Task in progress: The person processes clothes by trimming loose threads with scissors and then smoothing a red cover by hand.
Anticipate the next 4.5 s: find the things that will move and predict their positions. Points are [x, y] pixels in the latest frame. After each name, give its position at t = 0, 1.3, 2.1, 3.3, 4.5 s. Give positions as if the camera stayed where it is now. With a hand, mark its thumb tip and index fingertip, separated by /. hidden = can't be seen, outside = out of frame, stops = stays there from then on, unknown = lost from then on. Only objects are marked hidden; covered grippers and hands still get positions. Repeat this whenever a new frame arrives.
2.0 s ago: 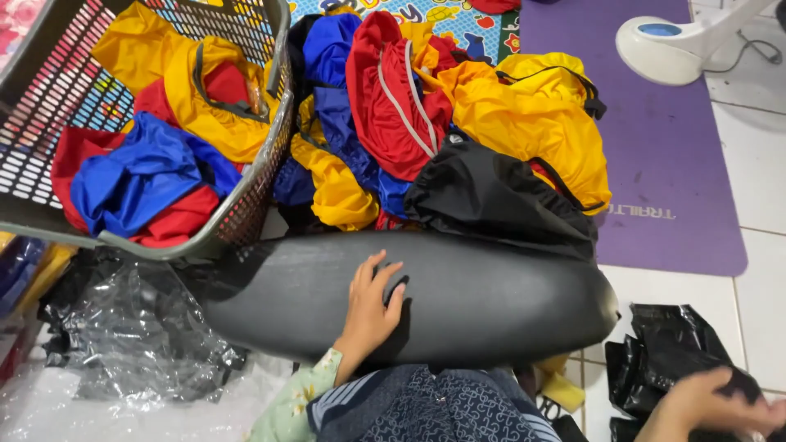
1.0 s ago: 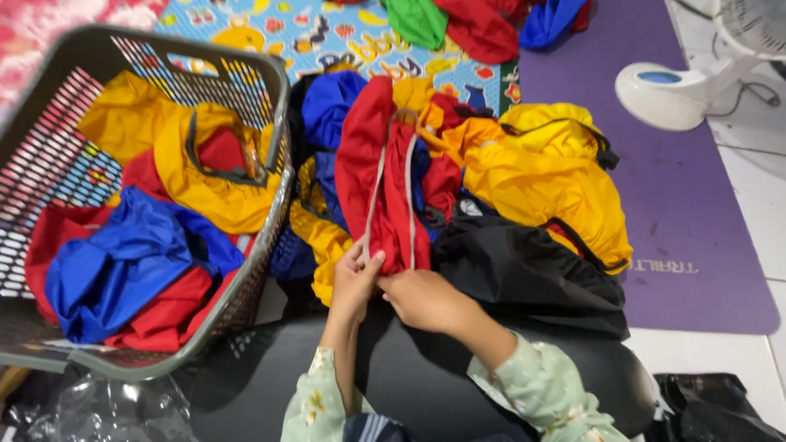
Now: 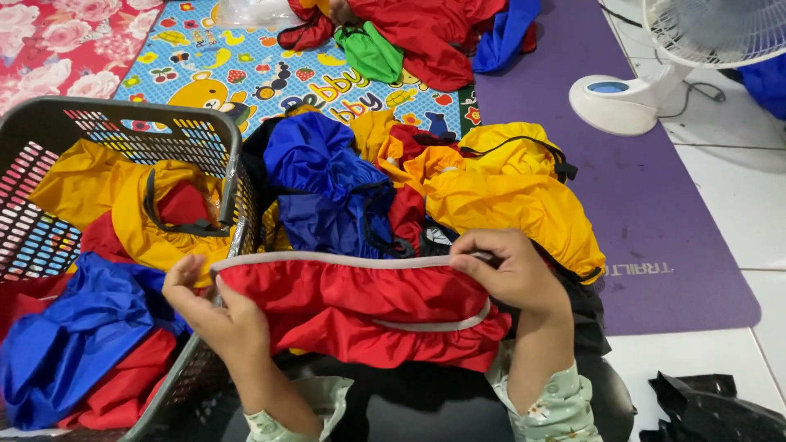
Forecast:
red fabric cover with gray elastic trim: [362, 307] [407, 346] [402, 342] [373, 338] [379, 347]
left hand: [217, 282]/[192, 259] [426, 317]/[419, 297] [344, 292]/[335, 281] [368, 321]/[361, 325] [384, 303]/[385, 295]
right hand: [452, 260]/[452, 267] [441, 291]/[437, 288] [435, 323]/[441, 324] [401, 314]/[403, 315] [439, 292]/[432, 284]

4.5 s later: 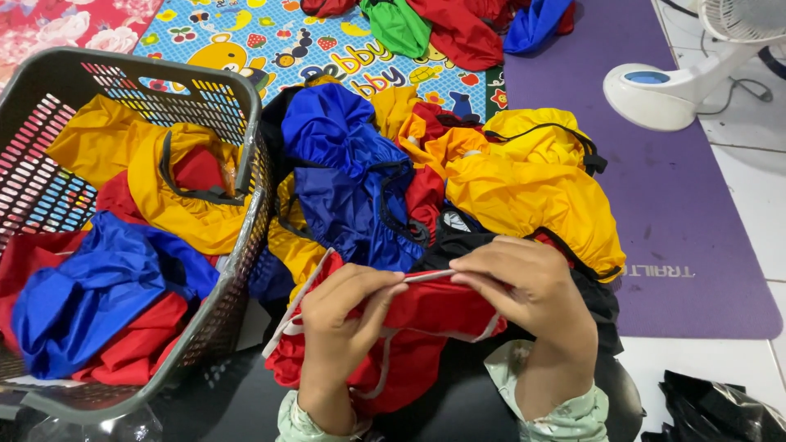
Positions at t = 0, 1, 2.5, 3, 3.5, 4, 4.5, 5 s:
red fabric cover with gray elastic trim: [399, 329] [417, 319] [399, 288] [410, 285] [422, 315] [407, 312] stops
left hand: [401, 284]/[403, 276] [434, 301]/[436, 286] [292, 257]/[296, 257] [305, 245]/[312, 247] [433, 299]/[423, 271] [385, 262]/[387, 270] [421, 285]/[422, 276] [420, 273]/[408, 265]
right hand: [459, 277]/[452, 269] [447, 296]/[442, 289] [479, 253]/[463, 229] [499, 218]/[490, 225] [420, 285]/[417, 285] [435, 265]/[425, 255] [434, 277]/[437, 277] [425, 278]/[419, 279]

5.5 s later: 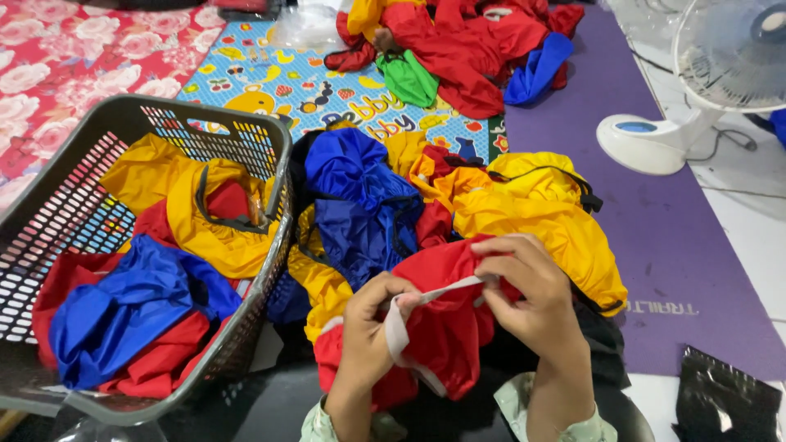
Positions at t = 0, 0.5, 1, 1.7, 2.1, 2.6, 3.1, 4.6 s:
red fabric cover with gray elastic trim: [427, 322] [443, 334] [450, 320] [428, 294] [408, 322] [413, 275] [419, 292] [403, 333]
left hand: [416, 291]/[421, 303] [366, 279]/[378, 293] [395, 281]/[409, 290] [341, 321]/[343, 281] [406, 302]/[418, 294] [319, 277]/[317, 286] [294, 278]/[305, 292] [279, 301]/[252, 284]
right hand: [481, 273]/[477, 274] [493, 271]/[485, 260] [515, 243]/[513, 230] [519, 237]/[520, 230] [459, 290]/[457, 287] [543, 270]/[544, 260] [551, 235]/[536, 244] [506, 286]/[491, 262]

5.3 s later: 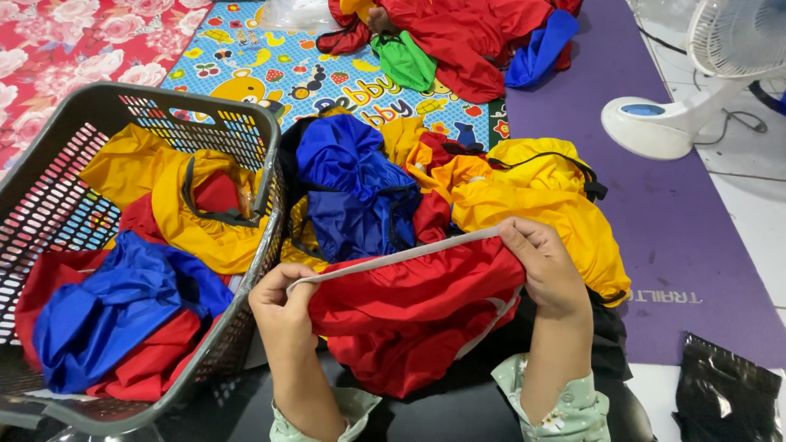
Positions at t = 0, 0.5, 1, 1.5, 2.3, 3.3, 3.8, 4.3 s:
red fabric cover with gray elastic trim: [411, 307] [411, 319] [385, 294] [393, 295] [424, 324] [435, 300] [488, 293] [496, 295]
left hand: [320, 279]/[319, 273] [404, 288]/[403, 239] [334, 267]/[338, 253] [338, 294]/[337, 294] [448, 310]/[431, 303] [455, 310]/[446, 313] [433, 277]/[431, 277] [470, 262]/[465, 260]
right hand: [501, 222]/[489, 248] [433, 273]/[418, 270] [447, 258]/[442, 256] [431, 274]/[414, 248] [461, 293]/[455, 307] [459, 281]/[462, 287] [753, 407]/[748, 400] outside

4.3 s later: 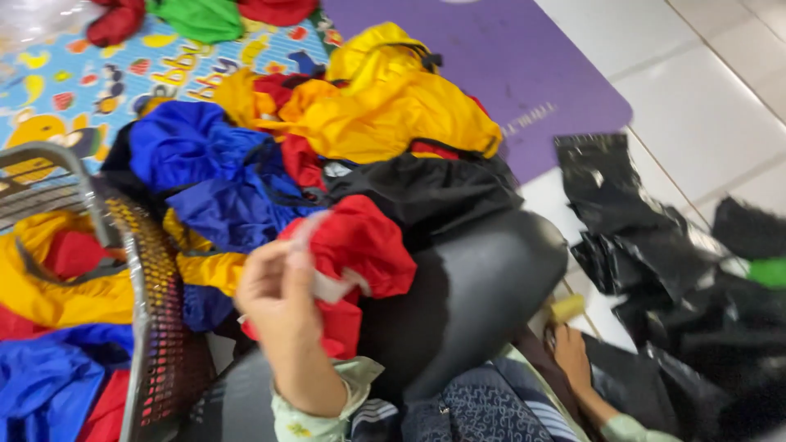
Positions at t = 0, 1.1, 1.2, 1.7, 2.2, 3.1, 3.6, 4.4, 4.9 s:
red fabric cover with gray elastic trim: [344, 268] [294, 298] [296, 297] [272, 312] [273, 312] [295, 292] [293, 297] [286, 303] [283, 303]
black-handled scissors: [551, 334] [582, 206] [524, 270] [365, 273] [373, 268] [367, 272] [377, 270] [374, 263] [373, 265]
left hand: [301, 252]/[295, 252] [316, 257]/[302, 287] [310, 266]/[297, 293] [301, 277]/[269, 290] [302, 282]/[270, 297] [316, 279]/[289, 288] [324, 273]/[305, 269] [325, 266]/[307, 272] [319, 267]/[303, 277]
right hand: [545, 341]/[555, 336] [553, 242]/[564, 197] [499, 316]/[486, 228] [379, 303]/[348, 257] [392, 294]/[361, 254] [383, 299]/[358, 262] [378, 303]/[366, 256] [393, 288]/[375, 257] [393, 289]/[369, 255]

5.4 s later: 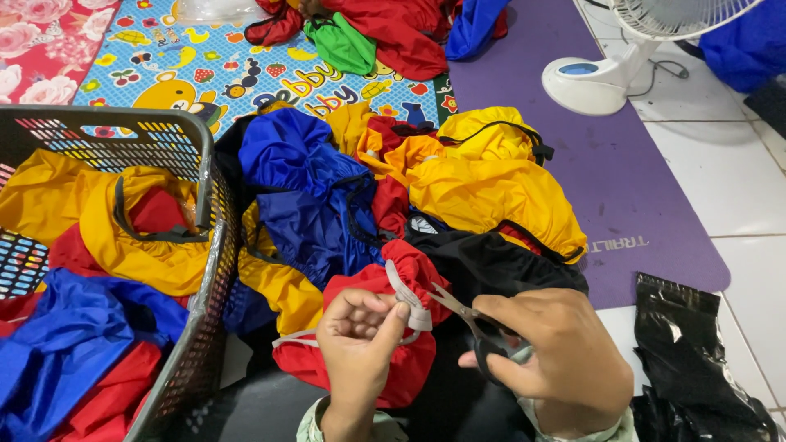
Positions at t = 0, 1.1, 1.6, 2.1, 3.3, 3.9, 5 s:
black-handled scissors: [470, 316] [450, 322] [464, 325] [457, 324] [477, 324] [462, 329] [461, 327]
left hand: [405, 305]/[385, 309] [407, 302]/[389, 308] [406, 303]/[386, 311] [419, 310]/[402, 317] [413, 312]/[390, 320] stops
right hand: [463, 360]/[477, 309] [454, 357]/[458, 313] [456, 371]/[473, 322] [458, 361]/[468, 320] [468, 367]/[485, 321] [460, 365]/[475, 328] [460, 362]/[474, 325]

